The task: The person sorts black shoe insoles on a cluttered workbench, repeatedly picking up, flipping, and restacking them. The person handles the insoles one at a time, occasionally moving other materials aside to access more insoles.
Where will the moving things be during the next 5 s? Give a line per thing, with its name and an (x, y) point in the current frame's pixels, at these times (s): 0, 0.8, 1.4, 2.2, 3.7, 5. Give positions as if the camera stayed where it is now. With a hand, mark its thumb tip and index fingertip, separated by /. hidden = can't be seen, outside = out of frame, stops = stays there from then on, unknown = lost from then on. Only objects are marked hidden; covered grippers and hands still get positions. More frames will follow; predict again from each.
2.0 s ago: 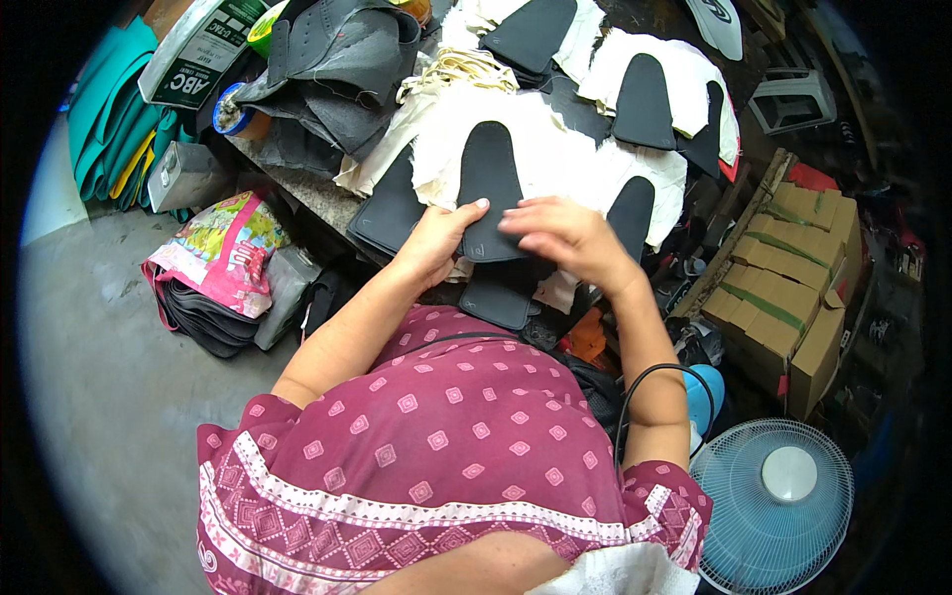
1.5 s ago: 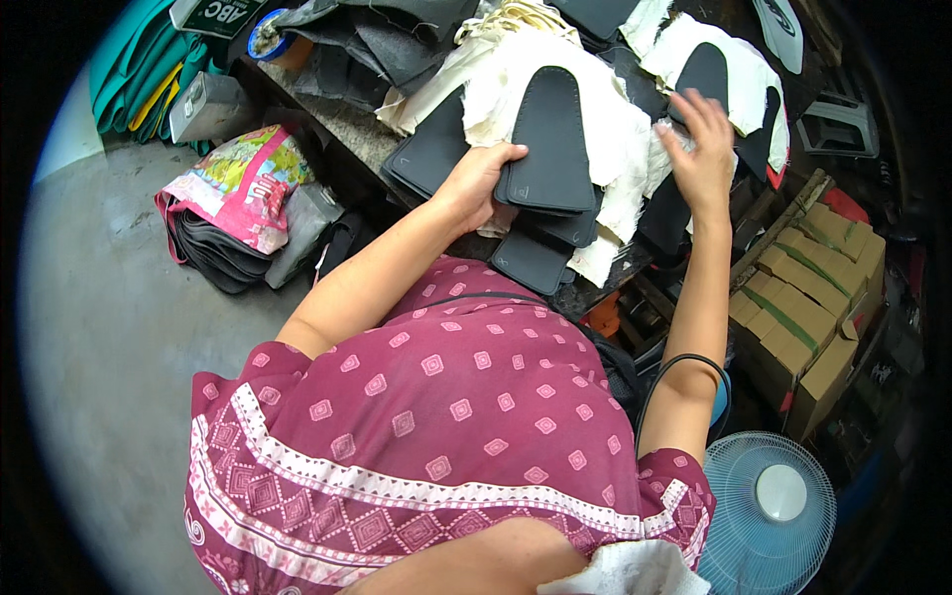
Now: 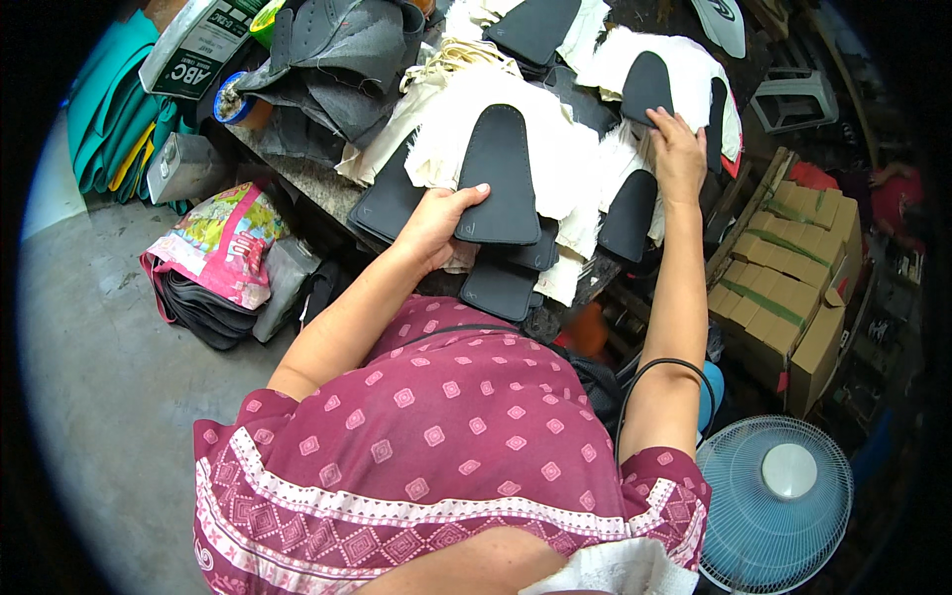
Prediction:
small stack of black insoles with white cloth: (498, 155) (495, 155) (481, 190) (541, 196) hidden hidden
stack of black insoles with white cloth: (649, 80) (621, 90) (495, 148) (559, 157) (587, 222) (608, 60)
left hand: (483, 187)/(492, 201) (483, 185)/(492, 200) (466, 167)/(490, 178) (480, 174)/(495, 176) (546, 229)/(574, 207) (501, 95)/(503, 73)
right hand: (656, 129)/(655, 111) (615, 144)/(616, 114) (515, 234)/(506, 213) (582, 199)/(583, 186) (617, 80)/(614, 45) (577, 83)/(566, 60)

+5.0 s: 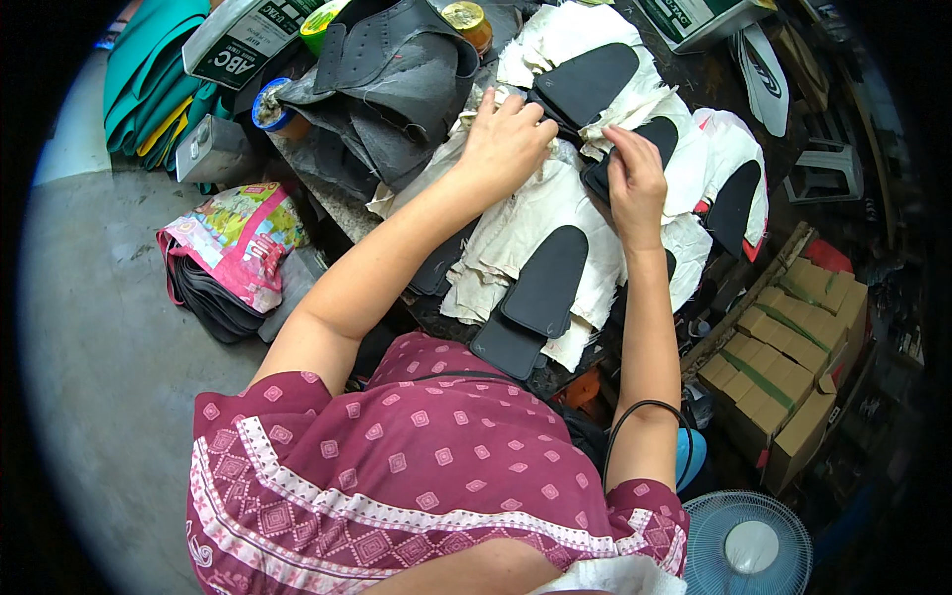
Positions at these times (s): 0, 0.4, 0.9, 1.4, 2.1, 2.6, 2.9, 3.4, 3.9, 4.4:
stack of black insoles with white cloth: (652, 146) (631, 168) stops
thick stack of black insoles with white cloth: (588, 77) (588, 77) (586, 79) (640, 55) (647, 97) (653, 111) (599, 132) (572, 172) (645, 202) (552, 171)
left hand: (540, 153)/(546, 130) (532, 162)/(538, 140) (535, 157)/(540, 140) (606, 162)/(607, 89) (558, 53)/(545, 39) (543, 62)/(568, 80) (526, 73)/(599, 97) (533, 186)/(541, 182) (498, 181)/(519, 154) (508, 168)/(506, 159)
right hand: (615, 155)/(609, 129) (573, 130)/(586, 89) (573, 117)/(583, 88) (635, 86)/(633, 77) (680, 154)/(667, 141) (686, 179)/(693, 163) (620, 218)/(614, 180) (616, 263)/(614, 211) (648, 227)/(664, 209) (624, 223)/(647, 196)

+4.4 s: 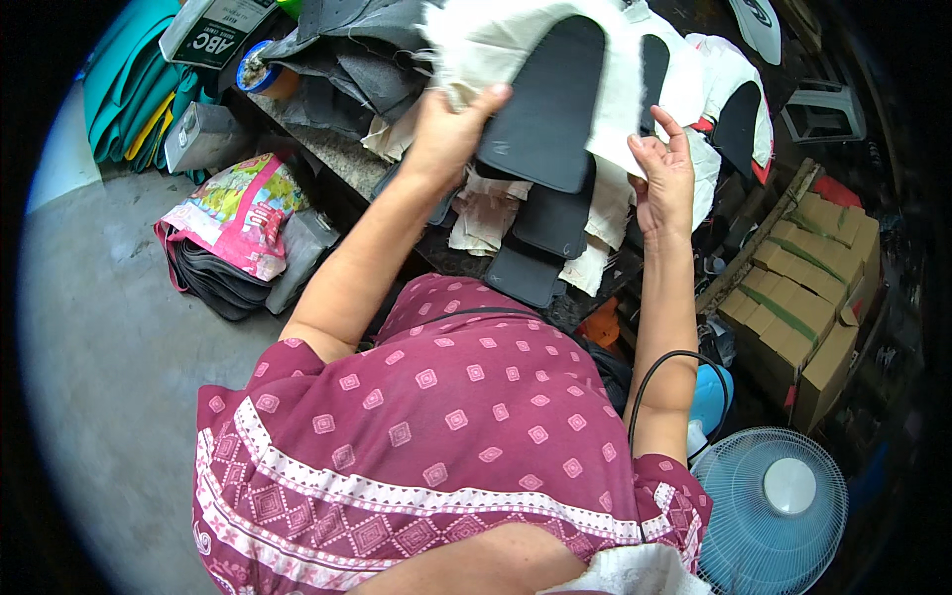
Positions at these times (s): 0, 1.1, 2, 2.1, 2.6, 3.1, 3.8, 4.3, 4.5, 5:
thick stack of black insoles with white cloth: (550, 82) (540, 107) (548, 101) (547, 101) stops
left hand: (505, 86)/(501, 81) (496, 111)/(498, 100) (490, 166)/(502, 136) (489, 169)/(504, 137) (490, 166)/(507, 138) (485, 163)/(503, 133) (489, 159)/(504, 132) (496, 159)/(505, 123) (503, 151)/(510, 116) (502, 138)/(510, 120)
right hand: (631, 137)/(651, 112) (653, 93)/(660, 77) (553, 176)/(547, 148) (549, 180)/(542, 148) (543, 186)/(542, 146) (572, 162)/(564, 141) (574, 150)/(573, 123) (570, 160)/(563, 133) (599, 152)/(603, 119) (575, 170)/(563, 137)

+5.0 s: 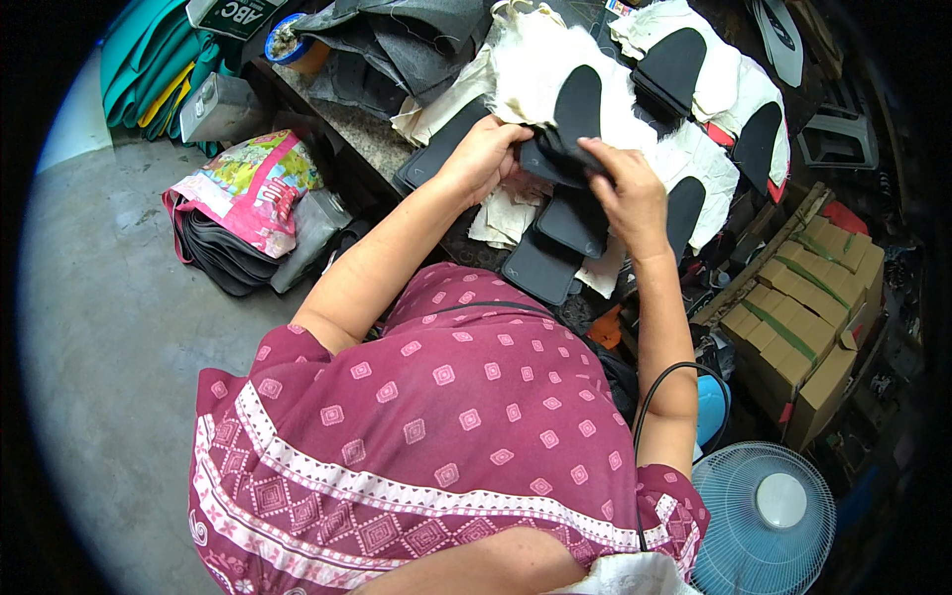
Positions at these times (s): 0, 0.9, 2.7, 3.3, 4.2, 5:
thick stack of black insoles with white cloth: (571, 101) (580, 102) (579, 90) (571, 97) (790, 89) (769, 79)
bundle of cream fabric strips: hidden hidden hidden (514, 17) (514, 17) (539, 21)
left hand: (530, 133)/(539, 116) (554, 174)/(568, 162) (535, 144)/(532, 134) (538, 137)/(516, 135) (532, 103)/(548, 112) (564, 78)/(583, 57)
right hand: (600, 172)/(592, 138) (603, 144)/(601, 128) (569, 171)/(581, 136) (619, 145)/(621, 114) (757, 148)/(765, 142) (777, 143)/(783, 134)

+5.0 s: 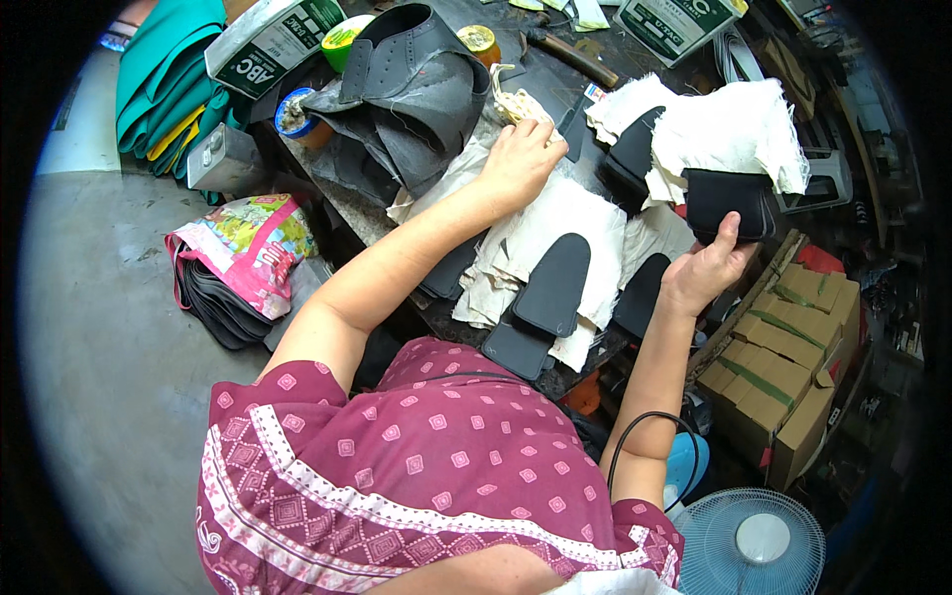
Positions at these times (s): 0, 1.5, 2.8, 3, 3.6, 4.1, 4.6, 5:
thick stack of black insoles with white cloth: (726, 156) (610, 94) (558, 135) stops
bundle of cream fabric strips: (522, 109) (363, 18) (489, 240) (334, 199) (306, 46) (371, 17) (357, 16) (353, 25)
left hand: (541, 166)/(559, 144) outside/(356, 10) (475, 273)/(479, 214) (334, 195)/(310, 170) (299, 23)/(289, 21) (369, 18)/(351, 17) (362, 11)/(333, 7) (545, 168)/(562, 130)
right hand: (734, 216)/(740, 205) (623, 181)/(655, 152) (555, 276)/(546, 260) (565, 275)/(558, 255) (570, 264)/(565, 243) (576, 274)/(572, 253) (597, 262)/(593, 243) (634, 201)/(652, 169)

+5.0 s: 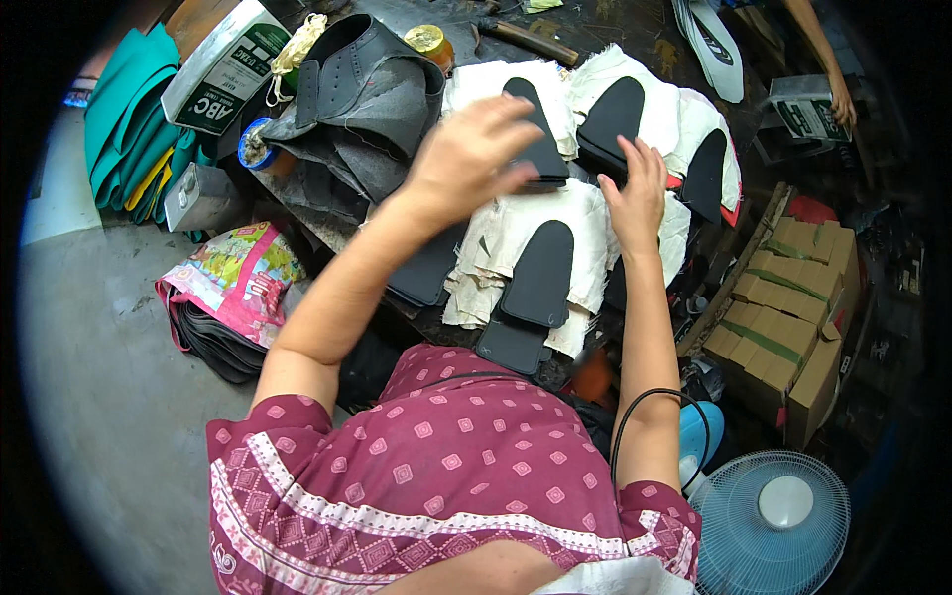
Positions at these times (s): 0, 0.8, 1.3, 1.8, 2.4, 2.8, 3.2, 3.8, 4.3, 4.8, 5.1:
stack of black insoles with white cloth: (614, 113) (605, 124) (606, 131) (605, 161) (615, 166) stops
pair of black insoles with white cloth: (705, 165) (705, 165) (705, 165) (705, 165) (705, 165) (705, 165) (708, 163) (560, 181) (523, 197) (557, 186) (527, 204)
wooden-handled hammer: (528, 40) (517, 44) (474, 58) (458, 87) stops
left hand: (512, 159)/(523, 119) (531, 50)/(539, 44) (471, 98)/(474, 92) (519, 194)/(521, 158) (511, 216)/(513, 203) (504, 227)/(506, 216) (517, 234)/(521, 224) (552, 219)/(553, 195) (510, 206)/(505, 189) (484, 199)/(510, 196) (518, 239)/(512, 219)
right hand: (611, 178)/(625, 143) (605, 182)/(600, 146) (625, 196)/(614, 160) (620, 227)/(615, 187) (650, 232)/(646, 217) (716, 209)/(722, 214) (712, 197)/(730, 198) (595, 235)/(613, 204) (572, 241)/(575, 217) (598, 241)/(594, 220) (588, 298)/(589, 271)

